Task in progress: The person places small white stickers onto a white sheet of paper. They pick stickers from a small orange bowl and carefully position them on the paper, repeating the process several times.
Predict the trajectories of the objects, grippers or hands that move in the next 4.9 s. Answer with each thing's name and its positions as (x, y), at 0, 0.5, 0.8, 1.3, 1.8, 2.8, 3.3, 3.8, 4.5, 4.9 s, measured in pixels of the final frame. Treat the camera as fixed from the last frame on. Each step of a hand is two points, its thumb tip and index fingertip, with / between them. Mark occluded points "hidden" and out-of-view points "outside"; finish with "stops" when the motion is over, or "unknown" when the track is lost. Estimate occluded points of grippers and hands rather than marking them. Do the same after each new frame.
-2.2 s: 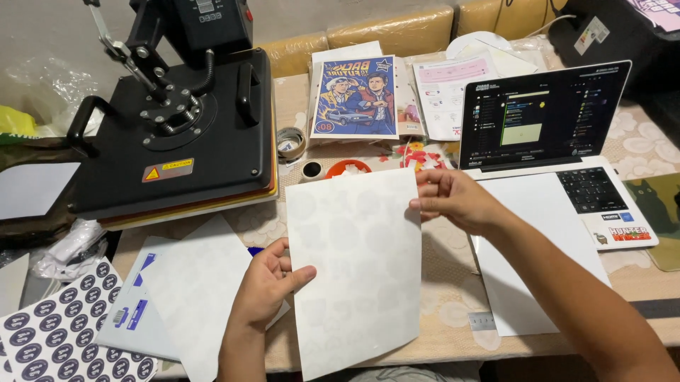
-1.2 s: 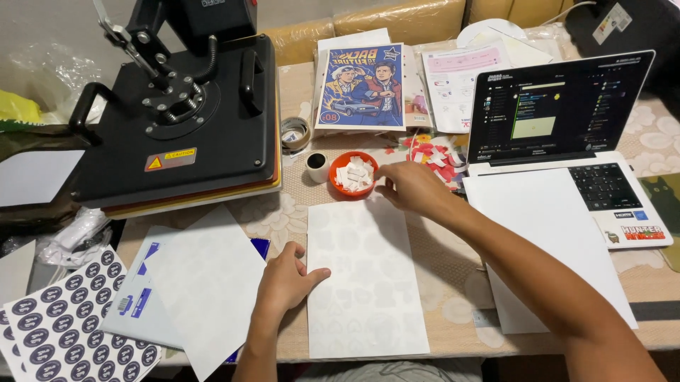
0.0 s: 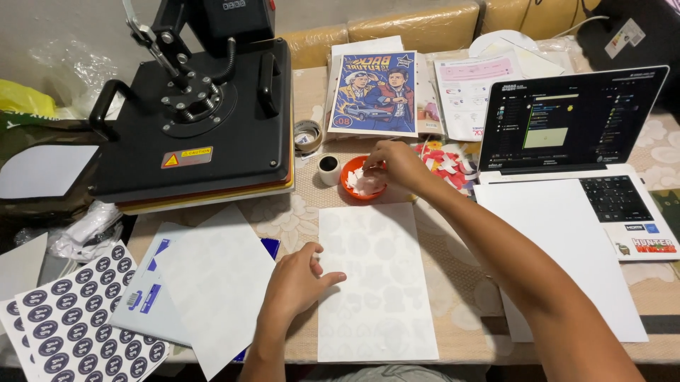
small white sticker: (367, 172) (393, 219) (402, 228) (412, 240) (409, 231) (439, 228) (443, 240) (424, 255) (422, 193) (401, 195)
left hand: (344, 277)/(322, 253) (383, 226)/(380, 211) (398, 234)/(398, 227) (397, 244)/(402, 233) (402, 240)/(395, 226) (422, 168)/(422, 161) (433, 158)/(441, 155) (365, 242)/(349, 207) (350, 226)/(359, 208) (357, 221)/(365, 204)
right hand: (367, 173)/(364, 170) (402, 216)/(401, 203) (414, 234)/(418, 228) (426, 242)/(420, 249) (421, 236)/(416, 237) (449, 229)/(444, 233) (450, 241)/(444, 243) (430, 255)/(426, 256) (428, 194)/(425, 191) (403, 191)/(400, 192)

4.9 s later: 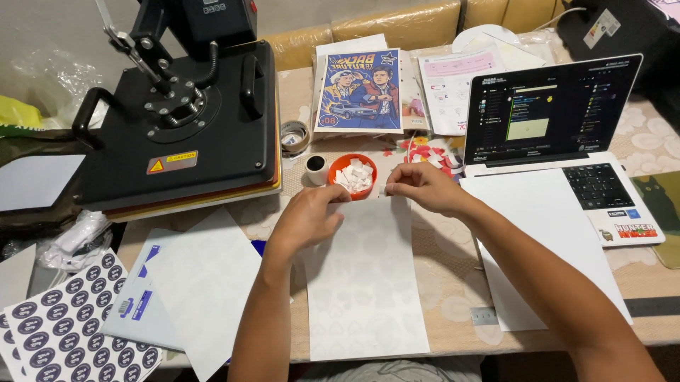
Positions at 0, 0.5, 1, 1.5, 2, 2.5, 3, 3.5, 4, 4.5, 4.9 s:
left hand: (341, 219)/(348, 202) (358, 214)/(350, 204) (380, 202)/(378, 198) (382, 204)/(381, 200) (382, 206)/(382, 203) (381, 208)/(383, 204) (382, 210)/(382, 206) (384, 204)/(387, 204) (381, 202)/(385, 204) (381, 199)/(383, 202) (378, 197)/(380, 201)
right hand: (386, 188)/(383, 189) (389, 191)/(386, 192) (386, 190)/(381, 192) (392, 180)/(383, 188) (388, 204)/(386, 203) (387, 212)/(389, 206) (390, 212)/(391, 214) (388, 212)/(390, 211) (392, 212)/(386, 215) (384, 215)/(381, 209) (387, 211)/(386, 207)

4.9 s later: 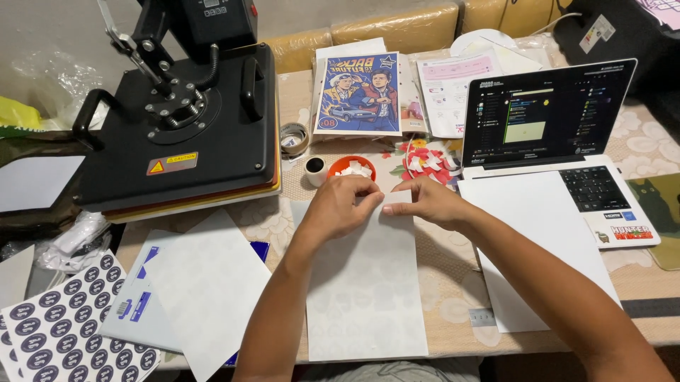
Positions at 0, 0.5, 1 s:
white sheet with faint printed shapes: (361, 273) (348, 248) (382, 265)
left hand: (376, 198)/(379, 202) (317, 172)/(322, 177) (296, 231)/(297, 237)
right hand: (385, 212)/(384, 208) (402, 274)/(402, 270) (443, 218)/(445, 197)

